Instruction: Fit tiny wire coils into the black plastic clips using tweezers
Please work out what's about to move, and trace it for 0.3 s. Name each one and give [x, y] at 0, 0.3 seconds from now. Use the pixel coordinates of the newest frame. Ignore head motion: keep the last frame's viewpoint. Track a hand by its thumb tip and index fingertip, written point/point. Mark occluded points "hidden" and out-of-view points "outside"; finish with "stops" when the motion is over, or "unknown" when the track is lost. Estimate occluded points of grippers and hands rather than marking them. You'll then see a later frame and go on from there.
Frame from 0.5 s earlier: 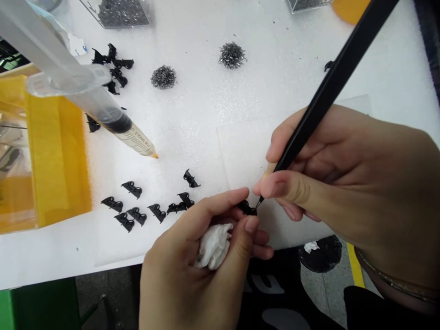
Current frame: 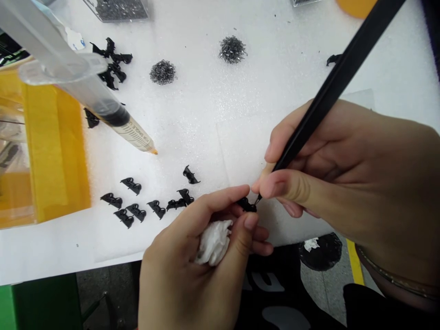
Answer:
left hand: [256, 209]/[252, 190] [250, 216]/[252, 198]

